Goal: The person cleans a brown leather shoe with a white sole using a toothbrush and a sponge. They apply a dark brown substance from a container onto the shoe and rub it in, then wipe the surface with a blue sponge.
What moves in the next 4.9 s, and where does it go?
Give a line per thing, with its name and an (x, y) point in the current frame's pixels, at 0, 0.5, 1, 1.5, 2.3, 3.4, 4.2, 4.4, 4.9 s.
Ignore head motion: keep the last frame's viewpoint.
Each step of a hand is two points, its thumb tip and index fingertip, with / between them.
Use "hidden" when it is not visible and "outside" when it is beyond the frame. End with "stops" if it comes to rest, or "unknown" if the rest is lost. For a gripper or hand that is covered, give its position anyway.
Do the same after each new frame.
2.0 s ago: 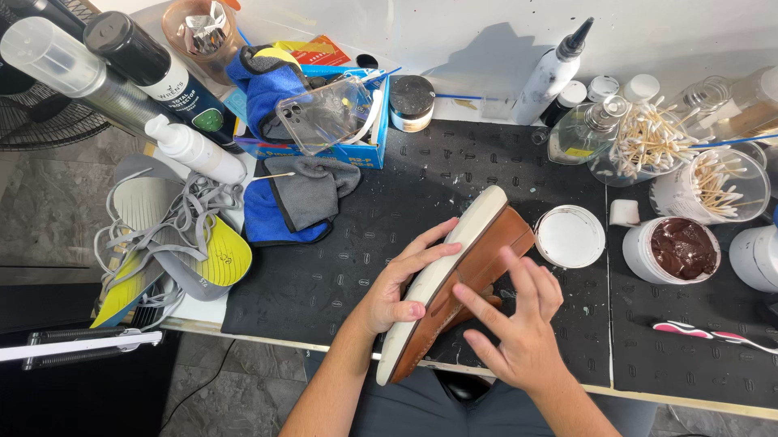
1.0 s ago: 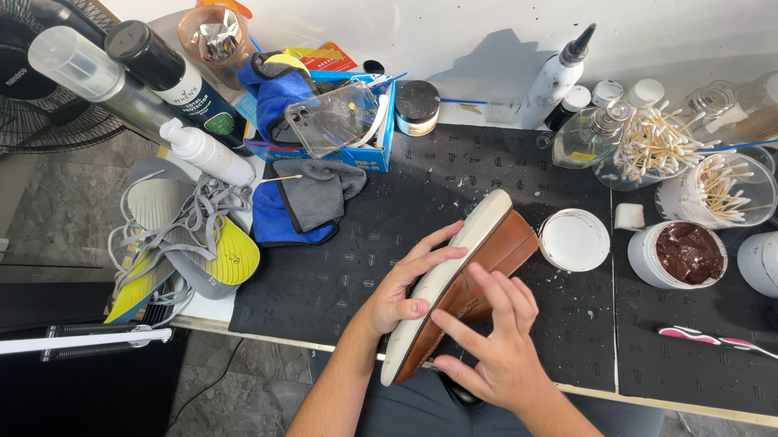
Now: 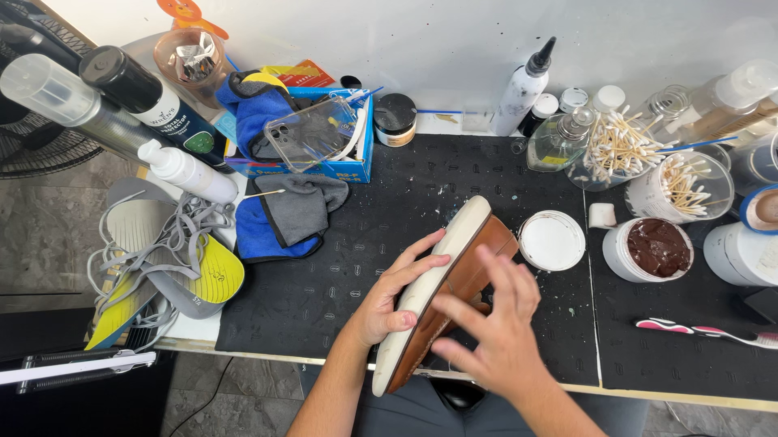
brown leather shoe with white sole: (444, 289) (446, 286) (446, 288) (449, 289) (437, 276) (451, 259) (446, 262) (444, 264) (454, 263)
left hand: (410, 322)/(449, 259) (409, 317)/(450, 257) (413, 318)/(452, 258) (418, 321)/(455, 259) (407, 285)/(416, 236) (441, 335)/(411, 259) (386, 325)/(415, 268) (387, 324)/(416, 268) (402, 325)/(418, 269)
right hand: (429, 346)/(436, 301) (426, 374)/(433, 317) (432, 356)/(438, 315) (454, 334)/(441, 309) (674, 286)/(667, 259) (619, 301)/(622, 272) (437, 323)/(428, 293) (444, 312)/(435, 283) (437, 325)/(425, 297)

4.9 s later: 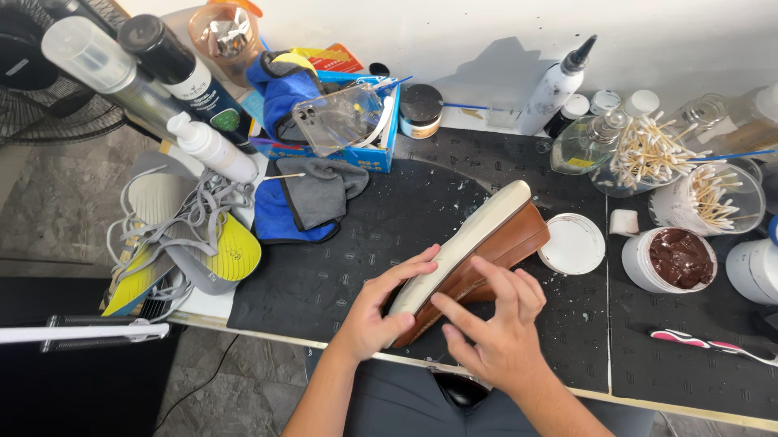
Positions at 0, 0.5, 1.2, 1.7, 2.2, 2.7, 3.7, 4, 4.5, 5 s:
brown leather shoe with white sole: (472, 261) (481, 254) (483, 253) (484, 254) (479, 258) (481, 256) (451, 266) (452, 265) (457, 260) (458, 262)
left hand: (417, 319)/(435, 265) (443, 315)/(436, 269) (442, 313)/(434, 272) (440, 313)/(432, 271) (439, 337)/(431, 270) (443, 343)/(428, 248) (421, 260)/(454, 247) stops
right hand: (449, 322)/(440, 293) (469, 306)/(465, 275) (483, 303)/(471, 265) (474, 318)/(460, 280) (473, 313)/(466, 272) (440, 332)/(436, 292) (420, 342)/(414, 304) (425, 327)/(421, 295) (427, 321)/(414, 298) (442, 305)/(434, 285)

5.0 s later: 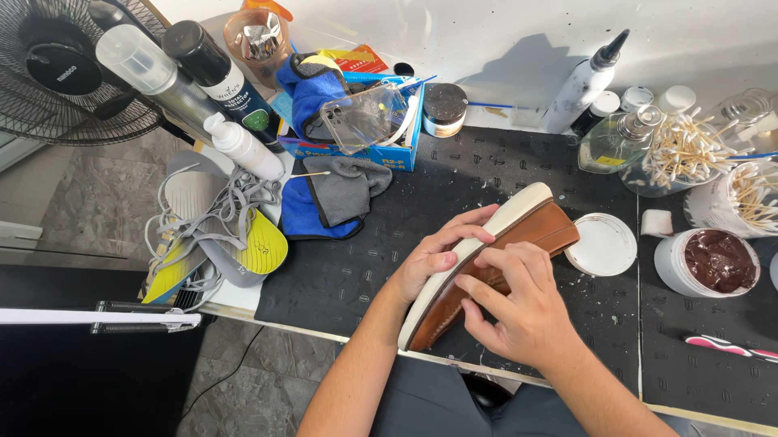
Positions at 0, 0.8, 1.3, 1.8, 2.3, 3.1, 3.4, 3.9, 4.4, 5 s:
brown leather shoe with white sole: (487, 261) (485, 259) (488, 263) (494, 268) (499, 268) (501, 270) (497, 274) (479, 261) stops
pink and white toothbrush: (746, 352) (746, 352) (746, 352) (746, 352) (746, 352) outside (762, 324) (773, 309) (642, 329) (510, 331)
left hand: (450, 258)/(489, 242) (450, 259)/(486, 242) (453, 260)/(489, 244) (458, 265)/(496, 245) (467, 273)/(502, 247) (461, 259)/(489, 227) (463, 262)/(489, 219) (443, 259)/(456, 207) (437, 259)/(457, 211) (436, 260)/(459, 214)
right hand: (471, 304)/(463, 283) (453, 312)/(442, 301) (435, 341)/(428, 324) (465, 323)/(466, 293) (493, 306)/(500, 269) outside outside outside (649, 343)/(657, 328) (517, 334)/(515, 319)

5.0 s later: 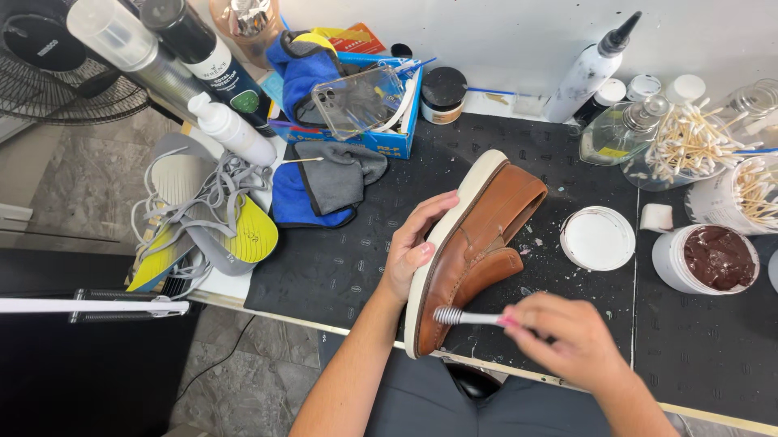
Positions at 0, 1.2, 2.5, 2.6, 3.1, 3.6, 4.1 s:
brown leather shoe with white sole: (473, 249) (489, 241) (487, 238) stops
pink and white toothbrush: (501, 319) outside (527, 295) (520, 302) (499, 339) (521, 296) (520, 299)
left hand: (428, 247)/(454, 202) (460, 246)/(457, 202) (463, 241)/(462, 200) (461, 241)/(462, 200) stops
right hand: (507, 323)/(506, 308) outside (534, 314)/(533, 293) (530, 317)/(528, 296) (514, 337)/(511, 320) (532, 313)/(530, 296) (524, 321)/(525, 303)

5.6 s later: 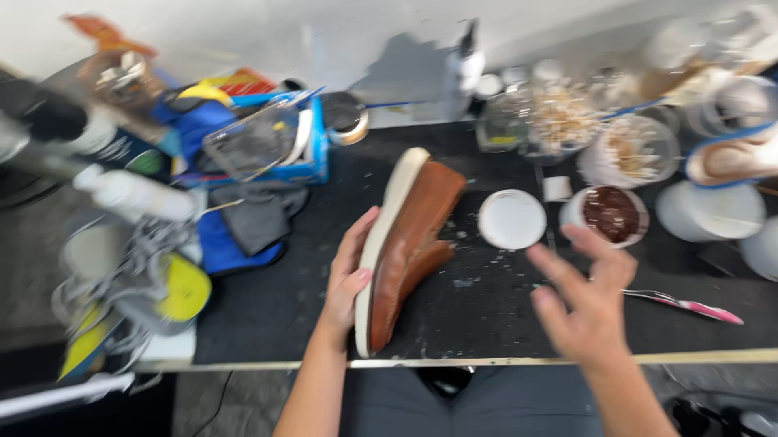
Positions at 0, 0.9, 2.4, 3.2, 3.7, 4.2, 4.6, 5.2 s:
left hand: (367, 273)/(375, 212) (344, 273)/(374, 215) (352, 277)/(379, 221) (362, 282)/(387, 226) (359, 278)/(384, 221) (362, 280)/(387, 223) (369, 285)/(394, 225) (366, 285)/(374, 220)
right hand: (535, 292)/(532, 253) (393, 304)/(382, 266) (387, 349)/(373, 308) (391, 340)/(378, 303) (386, 345)/(377, 309) (411, 292)/(408, 251) (410, 288)/(410, 251) (445, 276)/(459, 221)

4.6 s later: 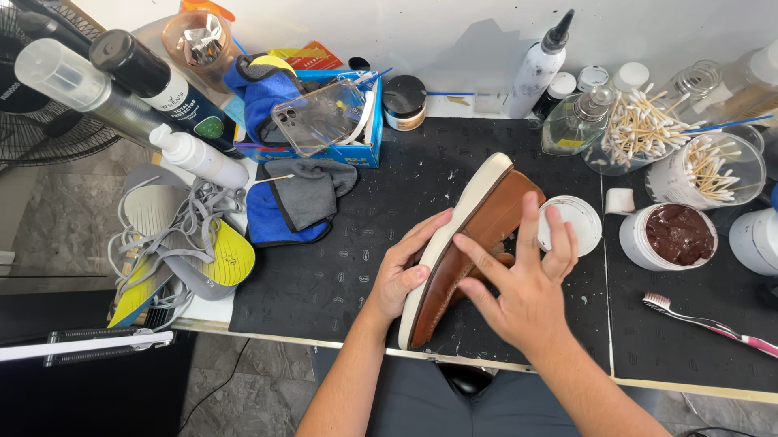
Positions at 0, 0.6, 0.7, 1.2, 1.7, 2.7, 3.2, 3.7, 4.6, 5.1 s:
brown leather shoe with white sole: (467, 246) (468, 253) (471, 263) (481, 310) (486, 309) (475, 295) (471, 290) (470, 290) (454, 283) (447, 279)
left hand: (423, 273)/(449, 217) (419, 272)/(428, 209) (424, 280)/(418, 218) (479, 416)/(417, 330) (466, 377)/(462, 344) (459, 302)/(451, 257) (458, 301)/(450, 257) (456, 301)/(450, 257) (446, 268)/(445, 232) (442, 258)/(439, 218)
right hand: (460, 282)/(463, 245) (500, 275)/(521, 221) (507, 310)/(557, 248) (557, 407)/(582, 270) (689, 293)/(681, 268) (695, 289)/(699, 256) (560, 327)/(552, 293) (553, 322)/(551, 283) (533, 325)/(542, 287) (541, 311)/(549, 273)

